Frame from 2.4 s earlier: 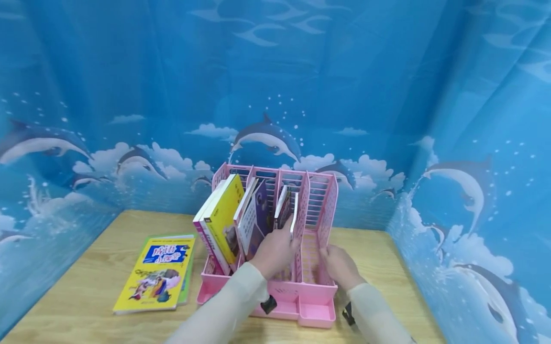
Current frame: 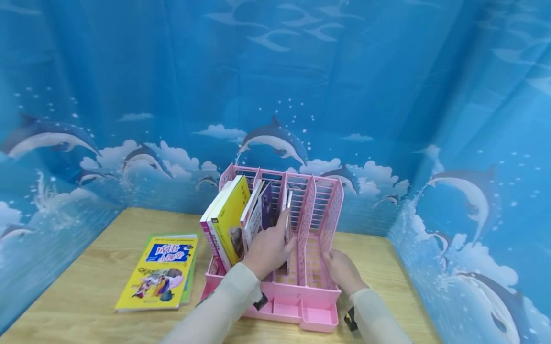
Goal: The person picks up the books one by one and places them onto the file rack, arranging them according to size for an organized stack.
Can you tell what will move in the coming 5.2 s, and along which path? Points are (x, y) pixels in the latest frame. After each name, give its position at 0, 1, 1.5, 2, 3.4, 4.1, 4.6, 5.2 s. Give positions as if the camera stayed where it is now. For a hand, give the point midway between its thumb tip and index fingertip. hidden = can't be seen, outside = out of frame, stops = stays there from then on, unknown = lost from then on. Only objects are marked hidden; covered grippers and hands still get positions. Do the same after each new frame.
yellow book with blue title panel: (159, 273) (159, 273) (163, 272) (164, 272) hidden (169, 249) (161, 250) (164, 249)
left hand: (292, 221) (152, 247) (149, 281) (149, 280) unknown

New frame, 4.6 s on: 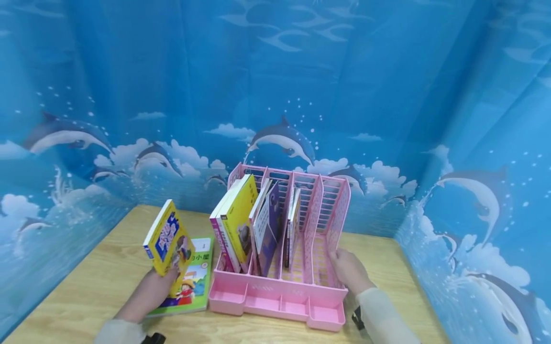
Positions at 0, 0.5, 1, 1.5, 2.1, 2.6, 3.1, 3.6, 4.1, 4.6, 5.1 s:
yellow book with blue title panel: (170, 246) (174, 245) (144, 246) (286, 223) (312, 228) (309, 232) (304, 231) (299, 222) (300, 228) stops
left hand: (175, 260) (174, 263) (166, 248) (291, 235) (307, 245) (310, 252) (305, 239) (298, 226) (269, 239) (170, 261) (161, 278)

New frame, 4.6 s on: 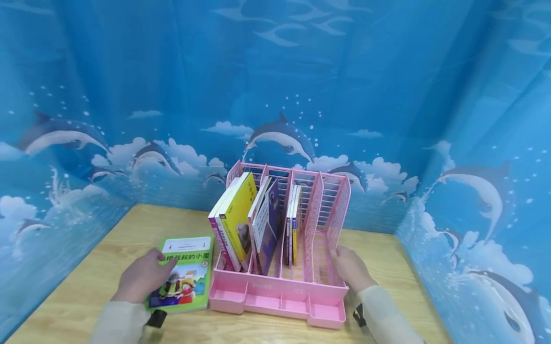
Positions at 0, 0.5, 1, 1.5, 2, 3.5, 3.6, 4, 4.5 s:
green book with cartoon cover: (180, 273) (179, 274) (181, 274) (181, 272) (183, 237) hidden (273, 240) (301, 211) (316, 223)
left hand: (169, 261) (161, 277) (162, 278) (163, 263) (168, 250) unknown

